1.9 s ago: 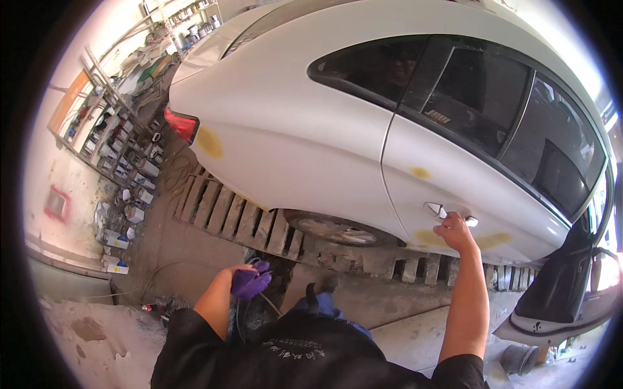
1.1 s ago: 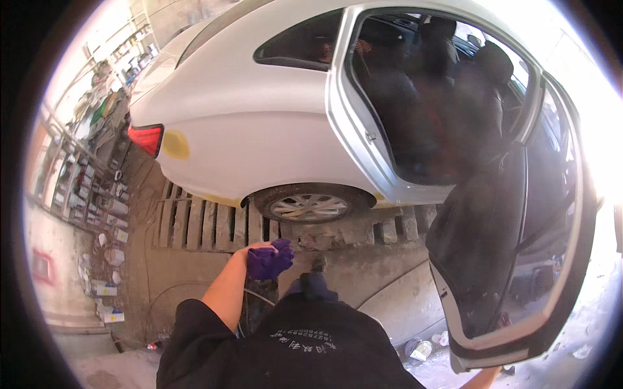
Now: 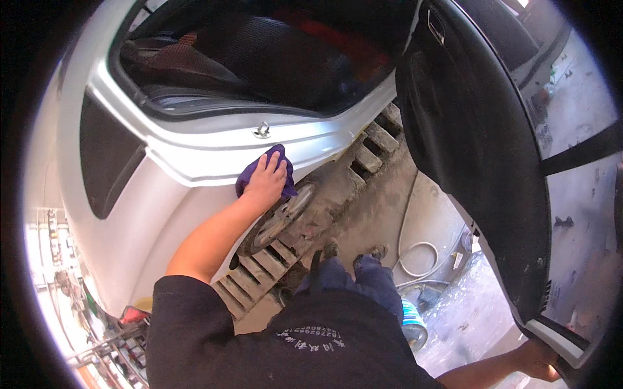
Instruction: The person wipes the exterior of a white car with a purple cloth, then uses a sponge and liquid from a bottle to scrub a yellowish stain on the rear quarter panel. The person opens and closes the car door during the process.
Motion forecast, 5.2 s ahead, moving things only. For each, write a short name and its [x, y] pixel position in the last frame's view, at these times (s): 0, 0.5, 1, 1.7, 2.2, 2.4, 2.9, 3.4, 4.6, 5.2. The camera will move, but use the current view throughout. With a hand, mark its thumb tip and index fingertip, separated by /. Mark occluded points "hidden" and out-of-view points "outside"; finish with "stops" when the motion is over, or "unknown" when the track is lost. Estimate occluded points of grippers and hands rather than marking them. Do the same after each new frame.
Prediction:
purple cloth: [267, 175] [317, 158] [339, 148] [379, 114] [344, 147] [336, 153] [335, 142] [376, 107] [395, 107] [341, 154]
white rear car door with yellow patches: [511, 170] [502, 158] [483, 150] [481, 151] [482, 135] [476, 131] [471, 118] [473, 129] [475, 129] [486, 111]
left hand: [278, 185]/[284, 169] [325, 166]/[326, 157] [345, 155]/[345, 146] [382, 120]/[384, 110] [353, 156]/[352, 148] [347, 162]/[345, 156] [342, 141]/[340, 133] [384, 107]/[384, 98] [400, 112]/[403, 102] [351, 165]/[349, 156]
right hand: [565, 336]/[578, 340] [537, 295]/[546, 298] [511, 262]/[518, 267] [502, 243]/[507, 252] [471, 243]/[477, 244] [479, 193]/[492, 184] [471, 152]/[474, 137] [471, 152]/[473, 139] [471, 149]/[474, 136] [467, 145]/[471, 130]

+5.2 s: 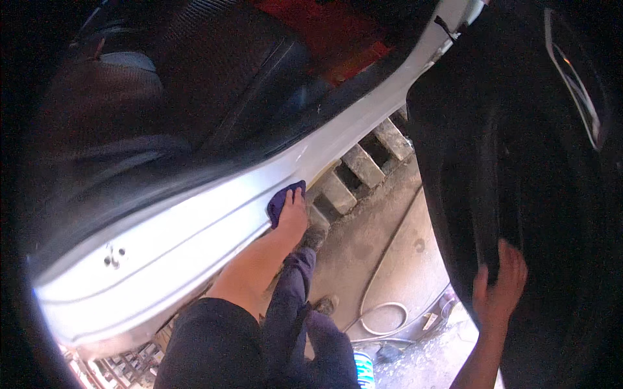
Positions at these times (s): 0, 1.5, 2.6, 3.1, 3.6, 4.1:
purple cloth: [285, 203] outside outside [217, 384] [220, 376] [219, 385]
white rear car door with yellow patches: [521, 175] [570, 215] [579, 245] [494, 121] [233, 42] outside
left hand: [297, 222]/[297, 206] [200, 387]/[202, 376] [221, 387]/[218, 379] [208, 380]/[208, 372] [209, 372]/[213, 366] [207, 377]/[211, 374]
right hand: [484, 266]/[501, 241] outside unknown

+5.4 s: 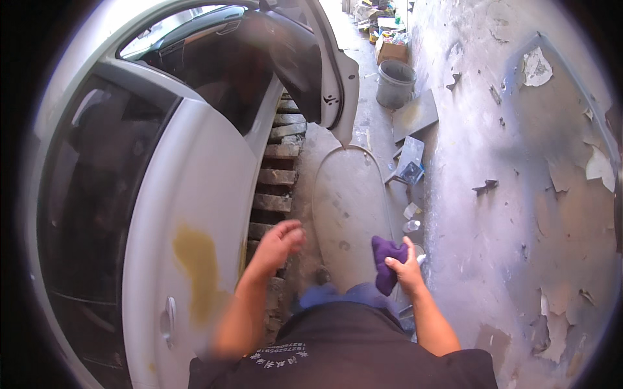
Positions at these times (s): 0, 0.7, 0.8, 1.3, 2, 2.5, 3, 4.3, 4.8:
purple cloth: [387, 263] [412, 212] [418, 203] [423, 193] [425, 194] [412, 162] [409, 139] [201, 80] [226, 107]
white front car door with mirror: [307, 63] [289, 46] [288, 43] [275, 55] [240, 72] [218, 75] [211, 83] stops
left hand: [299, 230]/[301, 224] outside outside [270, 10]/[251, 7] [188, 41]/[174, 47] [167, 44]/[149, 40] [254, 112]/[240, 107] [202, 95]/[206, 82] [225, 118]/[229, 109]
right hand: [386, 260]/[403, 238] [414, 205]/[428, 196] [419, 196]/[432, 188] [424, 187]/[436, 182] [426, 184]/[437, 182] [412, 153]/[424, 150] [406, 130]/[413, 125] [351, 124]/[354, 127] [362, 157]/[365, 161]

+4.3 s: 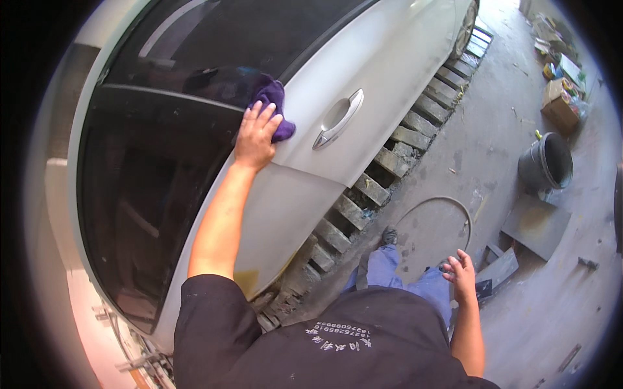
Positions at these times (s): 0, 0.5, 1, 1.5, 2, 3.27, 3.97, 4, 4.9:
purple cloth: [272, 110] [312, 148] [311, 162] [345, 175] [352, 156] [335, 172] [342, 168] [341, 168] [343, 159]
left hand: [270, 136]/[277, 118] [307, 165]/[316, 153] [306, 176]/[315, 167] [341, 184]/[345, 178] [345, 161]/[350, 157] [329, 182]/[331, 177] [341, 172]/[342, 168] [341, 170]/[341, 167] [337, 164]/[339, 162]
right hand: [453, 259]/[458, 251] [435, 292]/[439, 288] [417, 311]/[419, 308] [388, 309]/[388, 308] [376, 299]/[377, 297] [382, 296]/[381, 294] [394, 281]/[394, 281] [397, 279]/[397, 278] [429, 264]/[428, 263]

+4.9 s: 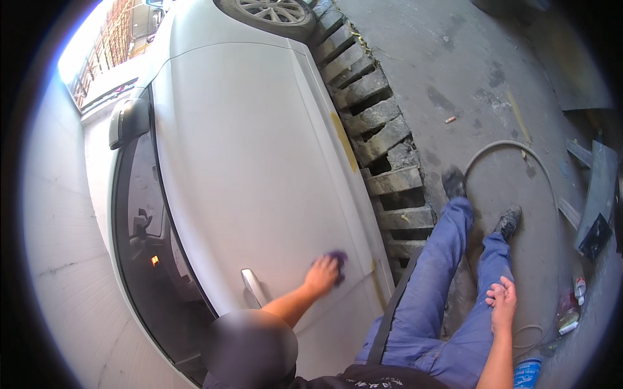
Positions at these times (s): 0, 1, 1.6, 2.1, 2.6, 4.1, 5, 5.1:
purple cloth: [332, 265] [285, 103] [316, 165] [313, 198] [218, 71] [284, 118] [287, 64] [296, 76]
left hand: [329, 278]/[332, 270] [285, 120]/[286, 113] [314, 170]/[314, 162] [315, 205]/[314, 197] [230, 82]/[226, 71] [279, 120]/[284, 114] [290, 72]/[291, 67] [297, 84]/[299, 80]
right hand: [498, 285]/[500, 277] [478, 258]/[481, 252] [468, 214]/[473, 210] [467, 184]/[469, 183] [482, 154]/[484, 155] [452, 154]/[456, 152] [451, 159]/[458, 153] [451, 161]/[457, 154]

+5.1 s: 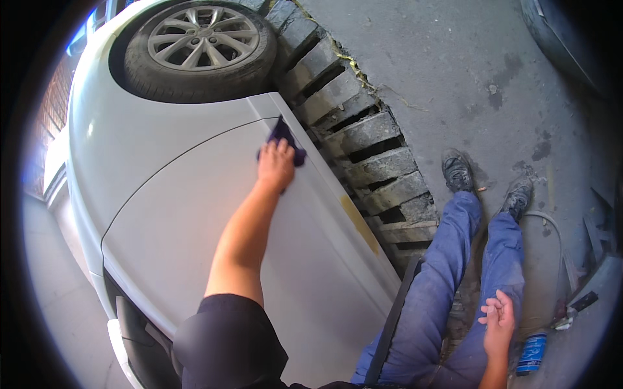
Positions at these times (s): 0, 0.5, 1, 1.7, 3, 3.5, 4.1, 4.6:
purple cloth: [283, 148] [368, 325] [355, 337] [303, 356] [105, 312] [111, 252] [104, 251] [107, 257]
left hand: [289, 163]/[288, 152] [369, 331]/[371, 325] [349, 350]/[361, 338] [274, 374]/[299, 361] [89, 322]/[96, 319] [104, 257]/[101, 258] [92, 249]/[94, 248] unknown

